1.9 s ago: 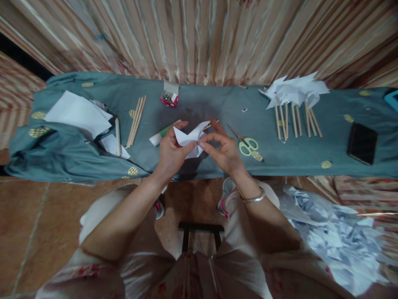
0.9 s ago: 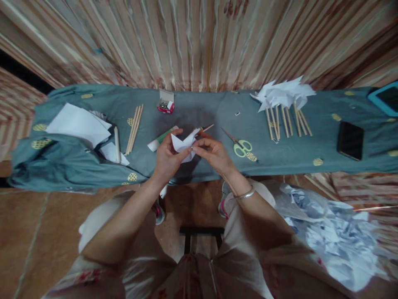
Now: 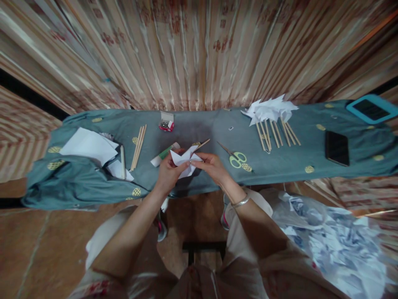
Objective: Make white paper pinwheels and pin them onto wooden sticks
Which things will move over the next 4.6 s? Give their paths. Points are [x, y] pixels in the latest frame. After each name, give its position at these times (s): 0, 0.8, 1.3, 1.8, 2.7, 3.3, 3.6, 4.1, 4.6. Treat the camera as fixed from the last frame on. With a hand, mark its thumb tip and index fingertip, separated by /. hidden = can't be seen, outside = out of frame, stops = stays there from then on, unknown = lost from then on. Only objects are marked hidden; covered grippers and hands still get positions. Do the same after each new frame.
left hand: [193, 162]/[184, 152] [193, 161]/[187, 159] stops

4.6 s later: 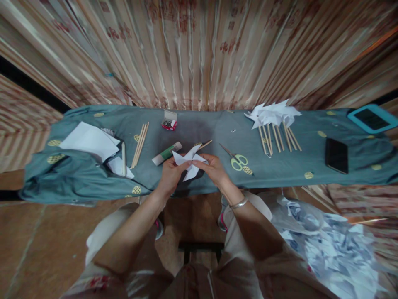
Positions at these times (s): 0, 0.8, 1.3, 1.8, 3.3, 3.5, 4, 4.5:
white paper pinwheel with center tack: [190, 160] [210, 175] [212, 183] [211, 177] [208, 176] [208, 177] [213, 173] [203, 171]
wooden stick: [202, 147] [199, 148] [202, 160] [206, 174] [212, 177] [212, 177] [202, 182] [189, 200]
left hand: [195, 161]/[189, 159] [197, 153]/[201, 148] [203, 163]/[202, 162] [202, 182]/[200, 189] [202, 187]/[201, 185] [200, 187]/[202, 185] [203, 188]/[202, 185] [201, 190]/[198, 184]
right hand: [191, 162]/[193, 162] [214, 176]/[213, 174] [216, 184]/[215, 183] [219, 180]/[217, 177] [223, 180]/[216, 175] [223, 181]/[216, 176] [216, 174]/[216, 174] [205, 171]/[206, 171]

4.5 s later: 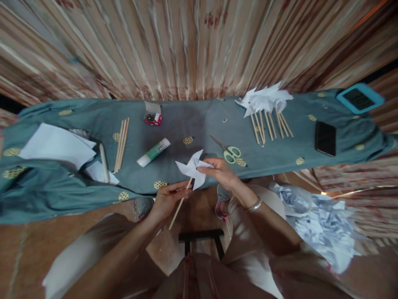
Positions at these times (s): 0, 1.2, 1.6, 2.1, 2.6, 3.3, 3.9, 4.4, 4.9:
white paper pinwheel with center tack: [194, 169] [191, 178] [191, 178] [191, 178] [190, 178] [191, 177] [187, 163] [185, 146] [180, 134]
wooden stick: [181, 203] [182, 214] [184, 216] [190, 215] [189, 215] [189, 214] [185, 203] [183, 183] [181, 167]
left hand: [193, 190]/[190, 183] [191, 201]/[189, 196] [193, 203]/[191, 197] [195, 202]/[193, 197] [196, 201]/[193, 198] [196, 201]/[193, 197] [191, 189]/[189, 185] [188, 171]/[186, 168] [186, 156]/[184, 154]
right hand: [196, 169]/[197, 169] [194, 177]/[196, 176] [194, 178]/[196, 175] [192, 180]/[195, 176] [190, 182]/[196, 175] [189, 182]/[195, 175] [187, 150]/[192, 155] [207, 123]/[202, 132] [183, 149]/[183, 141]

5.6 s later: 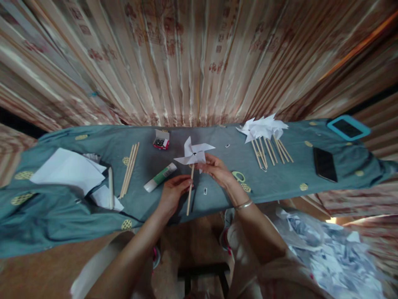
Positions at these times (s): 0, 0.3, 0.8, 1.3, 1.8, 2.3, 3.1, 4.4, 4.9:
right hand: [198, 165]/[198, 159] [216, 147]/[214, 143] [207, 156]/[206, 152] [204, 159]/[203, 154] [203, 159]/[201, 157] [205, 156]/[205, 158] [200, 162]/[201, 159] [205, 155]/[206, 158] [202, 159]/[203, 160]

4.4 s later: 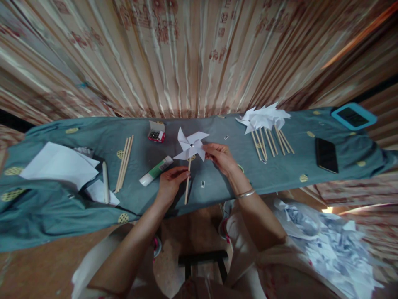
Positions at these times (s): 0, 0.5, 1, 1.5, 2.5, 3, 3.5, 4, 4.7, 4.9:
right hand: [201, 148]/[203, 150] [198, 151]/[200, 152] [196, 154]/[196, 155] [201, 147]/[202, 158] [204, 147]/[205, 150] [202, 150]/[203, 152] [198, 152]/[199, 155] [199, 152]/[199, 155] [194, 157]/[194, 158] [192, 158]/[192, 160]

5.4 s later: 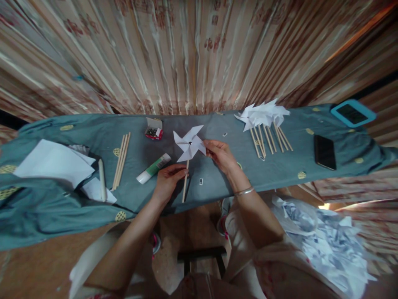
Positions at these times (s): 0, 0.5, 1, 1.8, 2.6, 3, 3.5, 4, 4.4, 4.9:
right hand: [203, 142]/[205, 149] [199, 145]/[201, 149] [196, 150]/[197, 151] [192, 154]/[191, 157] [206, 142]/[207, 148] [203, 143]/[206, 151] [202, 145]/[203, 152] [199, 149]/[199, 153] [199, 147]/[199, 153] [196, 149]/[197, 154]

